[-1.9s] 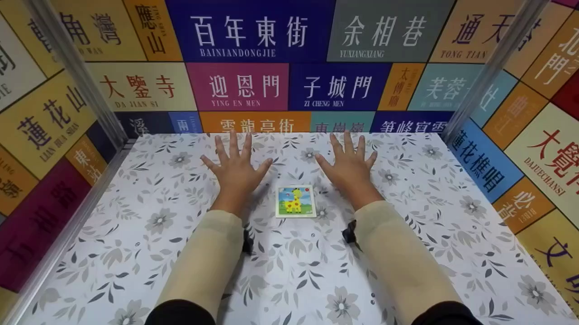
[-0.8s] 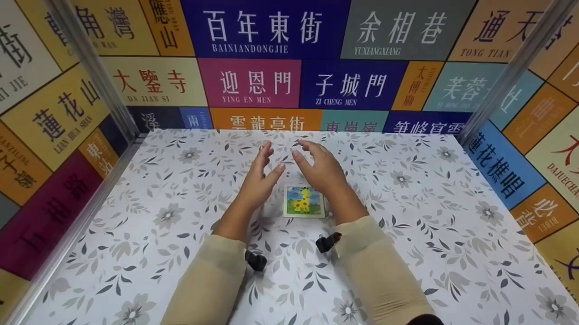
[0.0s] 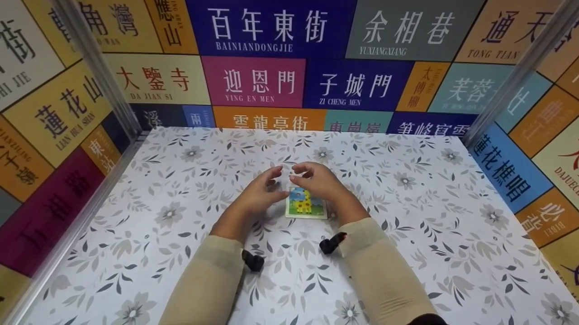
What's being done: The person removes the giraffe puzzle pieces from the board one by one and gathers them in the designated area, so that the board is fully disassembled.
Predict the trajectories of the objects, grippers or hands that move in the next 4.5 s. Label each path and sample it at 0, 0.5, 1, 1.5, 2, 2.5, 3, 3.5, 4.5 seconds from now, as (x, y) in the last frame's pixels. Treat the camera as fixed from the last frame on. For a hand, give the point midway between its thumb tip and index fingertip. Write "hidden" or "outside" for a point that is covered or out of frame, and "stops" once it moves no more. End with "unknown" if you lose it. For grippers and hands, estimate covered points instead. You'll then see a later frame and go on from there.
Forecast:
blue sky corner puzzle piece: (295, 192) (295, 192) (295, 192) (295, 193) (294, 193) (294, 192) (294, 192) (294, 191) (333, 174)
left hand: (292, 176) (293, 188) (294, 201) stops
right hand: (297, 169) (298, 184) (300, 190) (299, 190) (300, 190) (301, 187) (302, 186) (302, 185) (342, 167)

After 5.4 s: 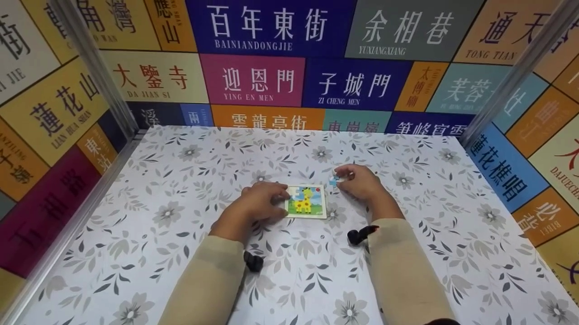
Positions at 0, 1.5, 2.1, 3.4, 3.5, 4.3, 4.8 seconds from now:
right hand: (342, 174) (323, 173) (309, 182) (307, 189) (308, 188) (309, 187) (313, 180)

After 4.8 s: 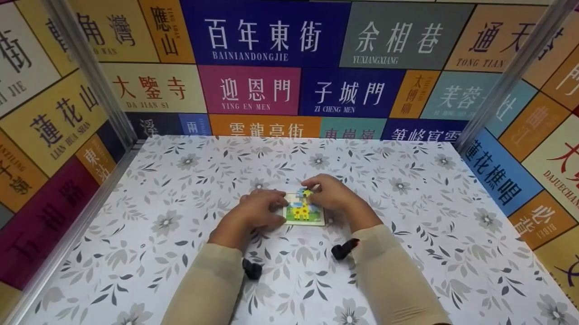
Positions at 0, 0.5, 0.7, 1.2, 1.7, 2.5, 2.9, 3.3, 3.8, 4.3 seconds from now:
giraffe head puzzle piece: (307, 193) (338, 182) (343, 183) (347, 187) (347, 188) hidden hidden hidden hidden (347, 188)
right hand: (311, 187) (343, 176) (350, 177) (353, 181) (353, 181) (331, 175) (315, 179) (317, 191) (317, 199) (317, 200)

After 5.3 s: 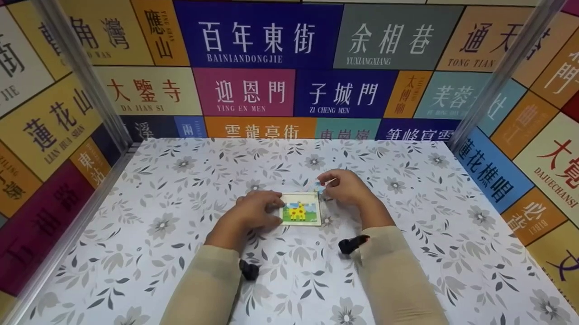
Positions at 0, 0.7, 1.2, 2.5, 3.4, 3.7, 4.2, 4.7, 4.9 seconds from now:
blue puzzle piece with red spot: (321, 187) (353, 182) (357, 188) stops
right hand: (327, 182) (359, 177) (365, 182) (364, 181) (317, 185) (299, 188) (293, 202) stops

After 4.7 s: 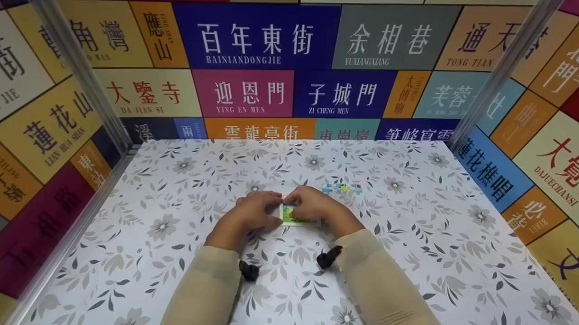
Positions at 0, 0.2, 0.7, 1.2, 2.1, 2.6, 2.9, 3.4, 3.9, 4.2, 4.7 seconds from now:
blue-green puzzle piece with yellow edge: (288, 209) (288, 209) (288, 209) (288, 209) (288, 208) (290, 206) (291, 206) (298, 197) (331, 185) (330, 191) (329, 197)
right hand: (293, 205) (293, 205) (294, 205) (294, 205) (294, 205) (293, 204) (294, 203) (302, 194) (334, 181) (335, 187) (335, 193)

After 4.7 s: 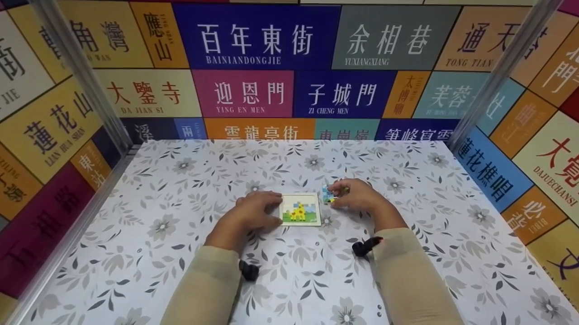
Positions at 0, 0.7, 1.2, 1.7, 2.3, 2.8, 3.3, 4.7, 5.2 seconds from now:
yellow giraffe body puzzle piece: (299, 209) (299, 209) (299, 209) (299, 209) (299, 209) (299, 208) (300, 208) (312, 198) (341, 195)
right hand: (335, 193) (334, 193) (317, 195) (303, 194) (304, 202) (304, 203) (304, 204) (318, 191) (349, 187)

